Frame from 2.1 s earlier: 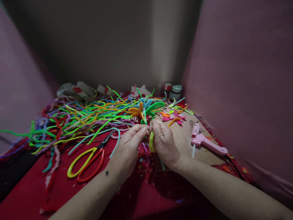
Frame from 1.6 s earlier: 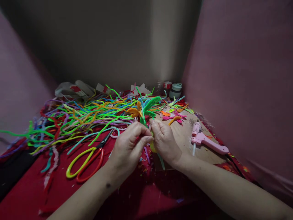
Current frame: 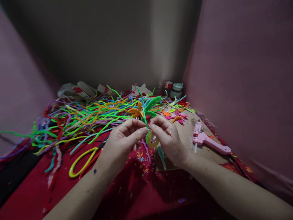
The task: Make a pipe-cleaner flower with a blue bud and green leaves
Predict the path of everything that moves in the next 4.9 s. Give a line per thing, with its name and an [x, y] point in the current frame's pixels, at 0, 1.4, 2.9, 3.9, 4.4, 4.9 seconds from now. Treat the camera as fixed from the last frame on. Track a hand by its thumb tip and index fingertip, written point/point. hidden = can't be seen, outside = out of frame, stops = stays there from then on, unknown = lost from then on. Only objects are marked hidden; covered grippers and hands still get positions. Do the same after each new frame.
pipe-cleaner flower bouquet with green leaves: [145, 111] [145, 111] [137, 108] [146, 109] [147, 109] [153, 105]
yellow tape roll: [153, 139] [173, 147] stops
left hand: [147, 129]/[146, 127] [153, 128]/[149, 133] [140, 126]/[142, 128] [146, 126]/[142, 126] [144, 134]/[148, 122] [150, 143]/[157, 128]
right hand: [150, 126]/[151, 130] [160, 125]/[158, 127] [143, 135]/[142, 132] [141, 137]/[145, 136] [142, 139]/[146, 138] unknown

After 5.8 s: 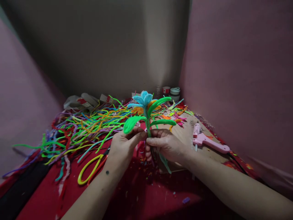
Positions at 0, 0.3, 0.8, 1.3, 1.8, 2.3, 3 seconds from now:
pipe-cleaner flower bouquet with green leaves: [147, 113] [144, 116] [146, 116] [136, 125] [139, 128] [144, 124] [143, 119]
left hand: [146, 132]/[145, 134] [148, 134]/[147, 136] [143, 133]/[142, 129] [141, 128]/[135, 130] [140, 133]/[138, 136] [143, 138]/[145, 133] [142, 130]/[143, 127]

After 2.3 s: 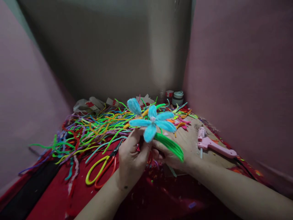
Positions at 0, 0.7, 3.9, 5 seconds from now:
pipe-cleaner flower bouquet with green leaves: [150, 126] [149, 122] [149, 124] [158, 117]
left hand: [149, 140]/[151, 135] [148, 132]/[149, 129] [129, 125]/[134, 120] [156, 111]/[153, 107]
right hand: [152, 139]/[155, 147] [153, 143]/[151, 151] [154, 138]/[158, 140] [153, 137]/[155, 137]

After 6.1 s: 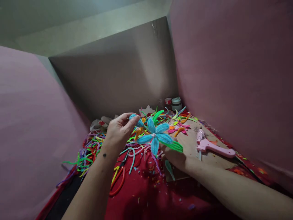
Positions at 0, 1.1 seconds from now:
left hand: [139, 117]/[138, 117] [141, 106]/[141, 113]
right hand: [158, 139]/[155, 142] [152, 144]/[152, 143]

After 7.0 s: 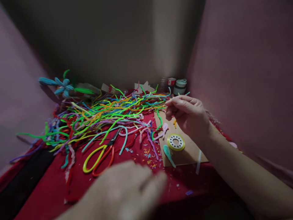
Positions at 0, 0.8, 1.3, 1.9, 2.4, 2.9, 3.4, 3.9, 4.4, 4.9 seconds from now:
long mint pipe cleaner: [115, 128] [122, 130] [123, 129] [151, 141] [142, 128] [127, 115] [140, 127] [130, 134] [139, 134] [142, 130]
small mint pipe-cleaner petal: [168, 154] [168, 156] [169, 158] [156, 150] [161, 139] [166, 120] [167, 120] stops
left hand: [135, 179]/[153, 164] [121, 127]/[122, 129] [122, 127]/[122, 129] [148, 137]/[149, 137] [138, 131]/[139, 130] [123, 121]/[122, 122] [137, 131]/[138, 130] [137, 132]/[134, 137] [139, 132]/[141, 136] [139, 129]/[143, 133]
right hand: [174, 101]/[169, 106] [167, 150]/[165, 149] [170, 149]/[165, 151] [157, 145]/[155, 136] [162, 134]/[161, 129] [171, 113]/[169, 113] [144, 127]/[141, 132] [149, 123]/[142, 119] [141, 126]/[143, 130] [144, 125]/[143, 128]

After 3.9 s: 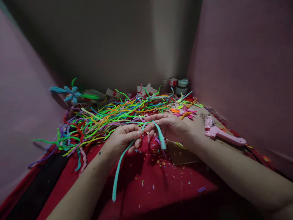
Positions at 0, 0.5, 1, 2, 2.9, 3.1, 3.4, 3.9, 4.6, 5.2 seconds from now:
long mint pipe cleaner: [139, 133] [147, 133] [150, 129] [144, 135] [145, 134] [148, 135] [148, 135] [149, 131] [149, 131] [147, 134]
left hand: [144, 131]/[142, 137] [147, 131]/[148, 135] [146, 129]/[150, 132] [143, 128]/[143, 128] [145, 130]/[141, 137] [147, 131]/[143, 139] [147, 132]/[144, 138] [148, 133]/[148, 134] [144, 138]/[145, 122] [142, 140]/[151, 134]
right hand: [156, 122]/[148, 118] [147, 126]/[149, 129] [151, 124]/[150, 127] [146, 137]/[147, 138] [147, 143]/[149, 142] [147, 140]/[149, 143] [149, 140]/[152, 142] [150, 135]/[151, 137] [149, 135]/[153, 139] [147, 139]/[151, 144]

